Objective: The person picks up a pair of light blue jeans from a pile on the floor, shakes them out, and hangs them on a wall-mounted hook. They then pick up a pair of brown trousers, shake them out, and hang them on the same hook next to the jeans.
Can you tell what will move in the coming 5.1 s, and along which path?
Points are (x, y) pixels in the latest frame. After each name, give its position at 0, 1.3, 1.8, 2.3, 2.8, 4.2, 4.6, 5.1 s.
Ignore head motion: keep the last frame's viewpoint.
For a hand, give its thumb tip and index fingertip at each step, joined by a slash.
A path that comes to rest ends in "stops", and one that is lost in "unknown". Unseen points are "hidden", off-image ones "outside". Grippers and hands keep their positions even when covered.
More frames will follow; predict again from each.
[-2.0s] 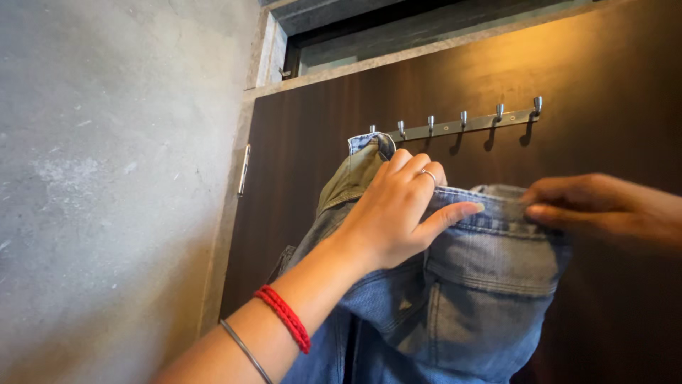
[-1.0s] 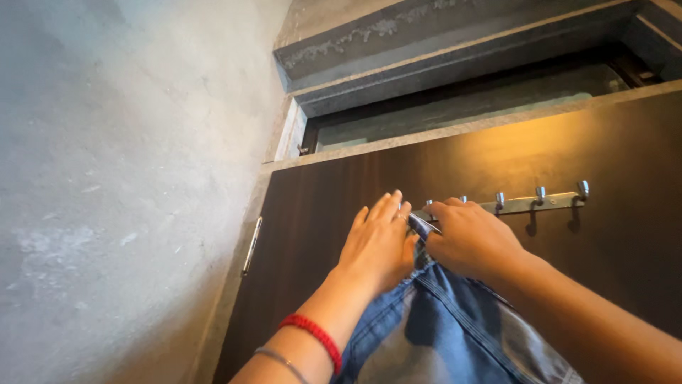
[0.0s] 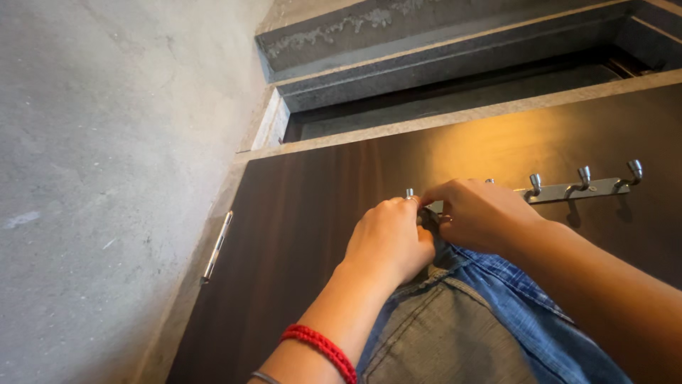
blue denim jeans: (469, 331) outside outside outside outside outside outside outside
left hand: (416, 228)/(418, 204) (416, 246)/(387, 195) (393, 261)/(365, 234) (349, 313)/(283, 298) (320, 355)/(303, 351) outside outside outside
right hand: (446, 225)/(422, 205) (532, 305)/(554, 306) (640, 302)/(655, 281) (642, 361)/(674, 322) outside outside outside outside

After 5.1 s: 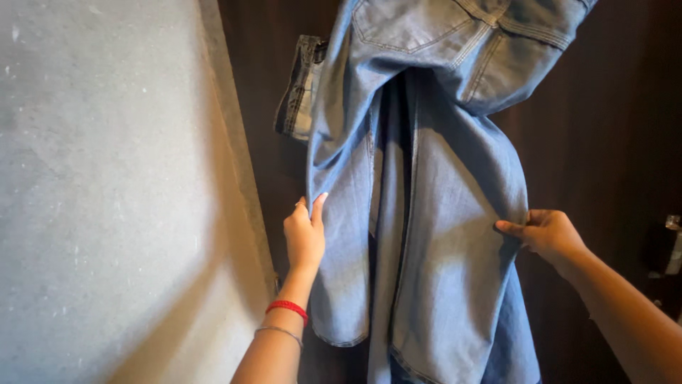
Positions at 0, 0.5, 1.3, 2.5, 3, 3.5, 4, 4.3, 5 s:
blue denim jeans: (432, 139) (430, 116) (503, 203) hidden hidden hidden hidden hidden hidden
left hand: (323, 193)/(309, 199) (332, 202)/(309, 200) outside unknown
right hand: (498, 229)/(509, 230) (502, 228)/(504, 227) outside unknown

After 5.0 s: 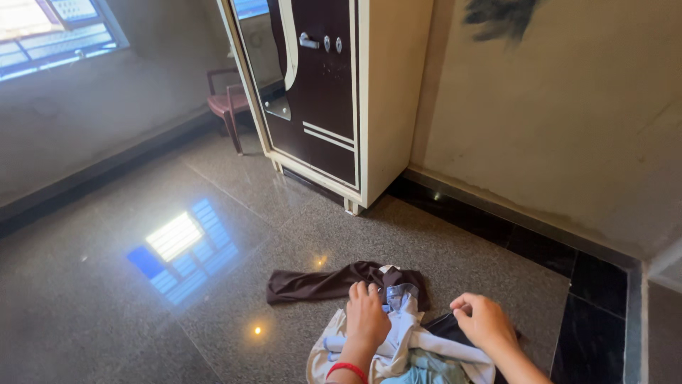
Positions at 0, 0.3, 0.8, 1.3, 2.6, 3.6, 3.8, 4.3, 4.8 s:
pale blue elastic-waist jeans: (403, 329) (403, 329) (403, 329) (403, 329) (395, 308) (426, 210) (429, 236) (380, 243) (370, 267)
left hand: (382, 313)/(371, 284) (374, 317)/(368, 295) (365, 312)/(365, 299) (366, 321)/(366, 309) (380, 311)/(376, 305) (341, 225)/(337, 242) (328, 215)/(316, 224) (331, 139)/(337, 157) (381, 141)/(381, 148)
right hand: (459, 312)/(457, 308) (439, 310)/(439, 306) (414, 326)/(416, 322) (392, 325)/(393, 318) (413, 288)/(406, 279) (483, 116)/(484, 113) (492, 140)/(493, 137) (458, 185)/(444, 182) (394, 166)/(357, 134)

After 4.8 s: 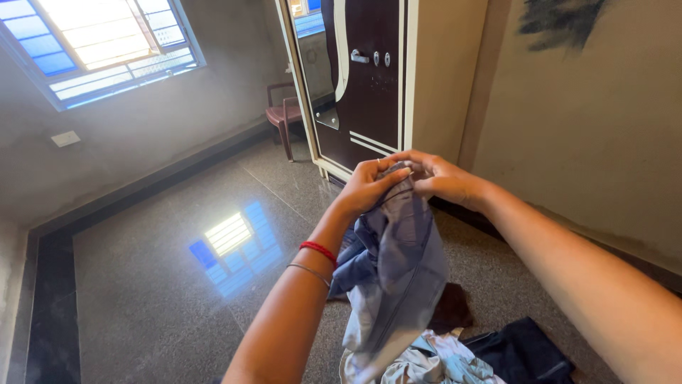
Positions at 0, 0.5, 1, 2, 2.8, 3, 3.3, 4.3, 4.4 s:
pale blue elastic-waist jeans: (394, 267) (376, 263) (334, 255) (335, 256) (359, 267) (357, 272) (331, 205) (357, 290) (355, 278)
left hand: (405, 172)/(407, 176) (363, 146)/(356, 162) (302, 161)/(307, 157) (293, 183)/(298, 161) (269, 207)/(265, 199) (275, 214)/(266, 208) (228, 115)/(226, 114) (290, 231)/(279, 223) (280, 211)/(267, 208)
right hand: (416, 190)/(390, 164) (387, 216)/(367, 182) (327, 200)/(320, 188) (365, 233)/(366, 225) (408, 253)/(397, 233) (428, 246)/(418, 229) (411, 179)/(410, 164) (440, 242)/(435, 223) (429, 214)/(428, 199)

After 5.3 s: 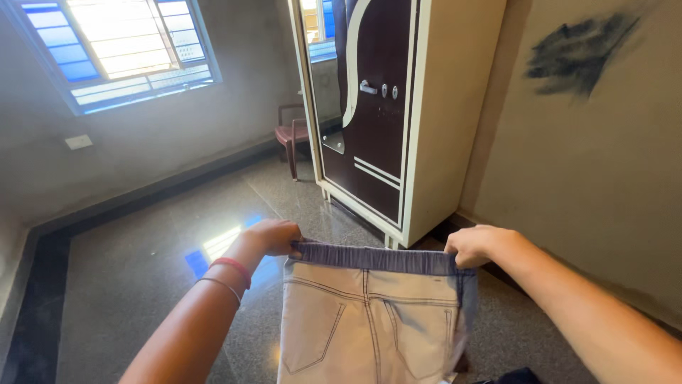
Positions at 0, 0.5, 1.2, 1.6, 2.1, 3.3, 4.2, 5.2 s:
pale blue elastic-waist jeans: (373, 325) (379, 317) (359, 272) (339, 171) (364, 299) (347, 302) outside hidden
left hand: (295, 260)/(296, 250) (288, 276)/(283, 258) (270, 180)/(270, 181) (304, 200)/(311, 188) (281, 241)/(281, 238) (295, 252)/(301, 258) (3, 381)/outside unknown
right hand: (463, 267)/(450, 265) (435, 243)/(426, 237) (434, 201)/(432, 186) (456, 243)/(448, 238) (435, 240)/(425, 235) (343, 216)/(329, 209) (126, 309)/(101, 305) unknown

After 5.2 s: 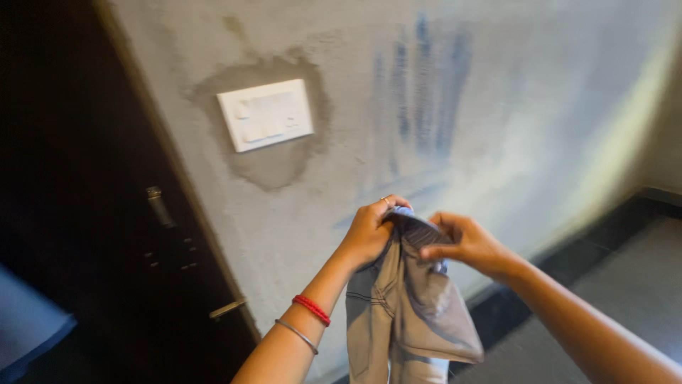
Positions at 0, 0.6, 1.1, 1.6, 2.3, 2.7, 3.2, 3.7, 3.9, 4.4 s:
pale blue elastic-waist jeans: (405, 309) (272, 279) (162, 290) outside outside outside outside outside outside outside
left hand: (390, 223)/(409, 211) (226, 219)/(239, 199) (99, 243)/(119, 211) outside outside outside outside outside outside unknown
right hand: (423, 251)/(423, 233) (282, 231)/(270, 237) (170, 245)/(157, 226) outside outside outside outside outside outside unknown

